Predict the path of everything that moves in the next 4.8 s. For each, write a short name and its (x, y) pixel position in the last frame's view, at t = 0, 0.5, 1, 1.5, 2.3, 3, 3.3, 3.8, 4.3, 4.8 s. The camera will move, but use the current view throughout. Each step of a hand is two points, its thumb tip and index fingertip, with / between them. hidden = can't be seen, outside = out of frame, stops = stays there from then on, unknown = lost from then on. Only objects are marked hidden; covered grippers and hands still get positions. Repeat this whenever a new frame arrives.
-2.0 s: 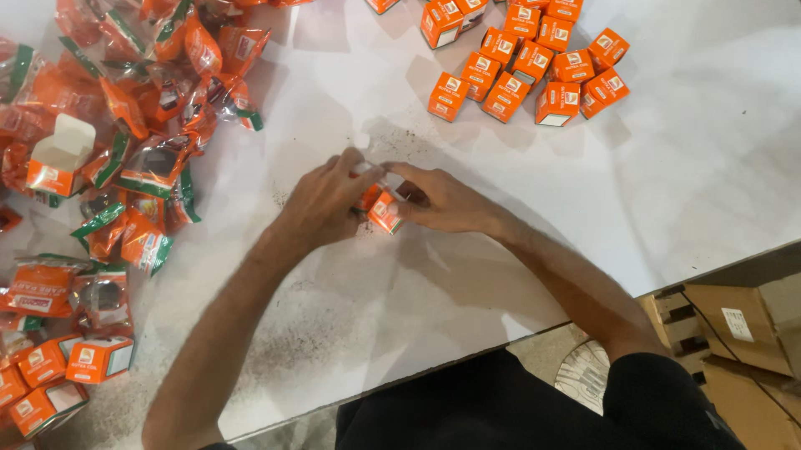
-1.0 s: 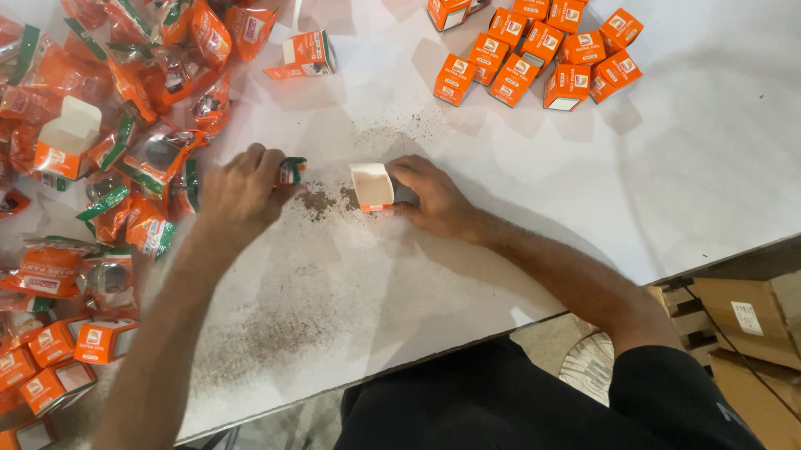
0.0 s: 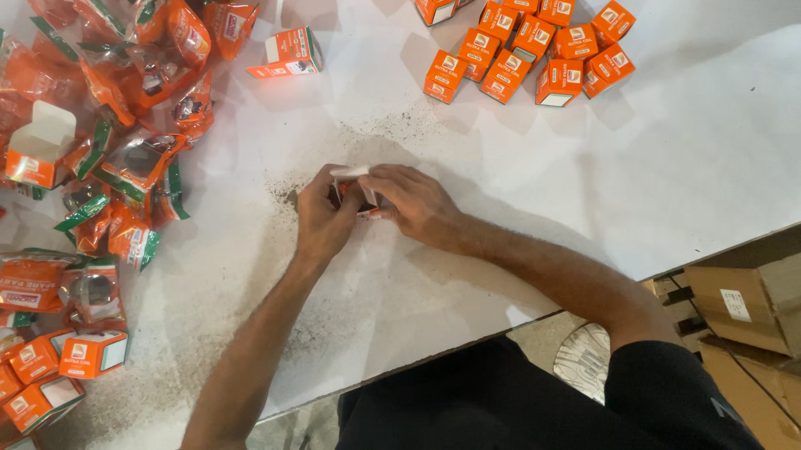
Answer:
small orange carton: (355, 193) (361, 197) (362, 196) (535, 4) stops
small orange carton: (292, 53) (292, 53) (292, 53) (311, 47) (373, 177) (367, 185) (366, 186) (366, 187) (367, 190) (356, 189)
orange and green plastic packet: (189, 35) (189, 35) (189, 35) (189, 35) (242, 92) (270, 180) (296, 155) (324, 202) (367, 193) (354, 188)
orange and green plastic packet: (232, 26) (232, 26) (232, 26) (232, 26) (227, 57) (276, 139) (301, 107) (275, 63) stops
left hand: (359, 185)/(356, 176) (355, 193)/(354, 175) (365, 222)/(364, 204) (312, 72)/(304, 23) (281, 127)/(273, 100) (287, 184)/(277, 166) (304, 163)/(292, 133) (339, 205)/(318, 192) (363, 193)/(350, 186) (355, 190)/(353, 184)
right hand: (375, 217)/(367, 181) (371, 214)/(373, 187) (378, 215)/(366, 204) (390, 177)/(396, 128) (377, 201)/(368, 151) (380, 215)/(372, 170) (377, 219)/(369, 177) (377, 220)/(373, 180) (376, 220)/(370, 173) (382, 208)/(366, 177)

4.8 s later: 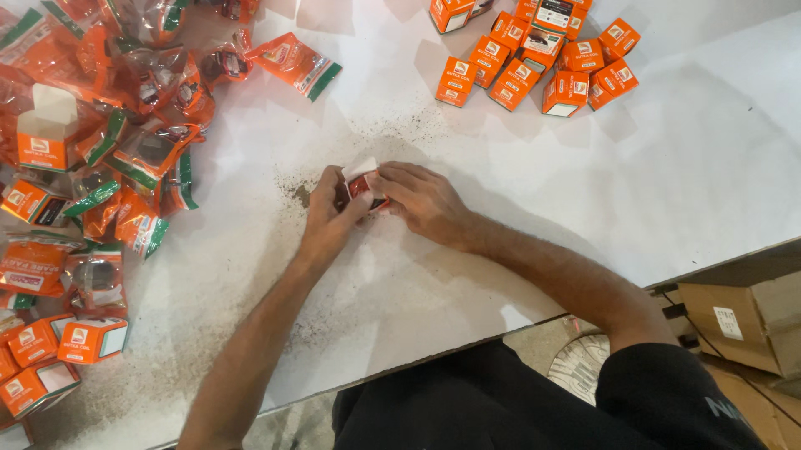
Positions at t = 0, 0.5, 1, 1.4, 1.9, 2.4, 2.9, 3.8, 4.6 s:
small orange carton: (363, 189) (373, 194) (372, 193) (420, 78) stops
small orange carton: hidden hidden hidden hidden (389, 30) (390, 149) (393, 177) (367, 168) (371, 181)
orange and green plastic packet: (295, 64) (295, 64) (295, 64) (295, 64) (295, 64) (312, 82) (376, 177) hidden hidden
left hand: (361, 191)/(359, 184) (374, 209)/(370, 188) (372, 223)/(375, 202) (349, 60)/(336, 20) (392, 62)/(373, 14) (301, 106)/(326, 73) (377, 190)/(373, 172) (353, 155)/(360, 164) (369, 196)/(367, 173)
right hand: (386, 209)/(373, 178) (383, 211)/(385, 184) (384, 212)/(376, 197) (397, 181)/(396, 141) (408, 162)/(423, 107) (393, 171)/(398, 123) (382, 194)/(375, 161) (383, 195)/(374, 166) (378, 193)/(388, 155)

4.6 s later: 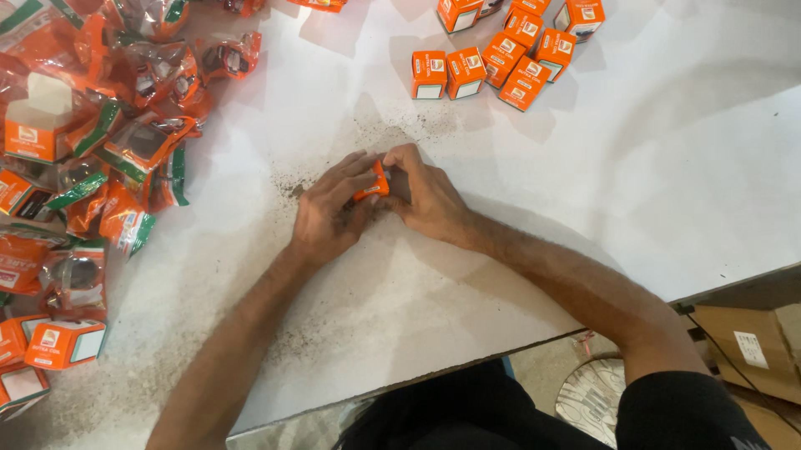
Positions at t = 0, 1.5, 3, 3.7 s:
small orange carton: (374, 184) (452, 105) stops
small orange carton: (36, 121) (376, 157) (361, 168) (364, 175)
orange and green plastic packet: (229, 56) (229, 34) hidden hidden
left hand: (371, 200)/(370, 176) (250, 89)/(253, 21) (360, 161)/(362, 157) (355, 161)/(358, 154)
right hand: (381, 199)/(392, 158) (375, 183)/(382, 129) (376, 200)/(371, 158) (380, 198)/(370, 164)

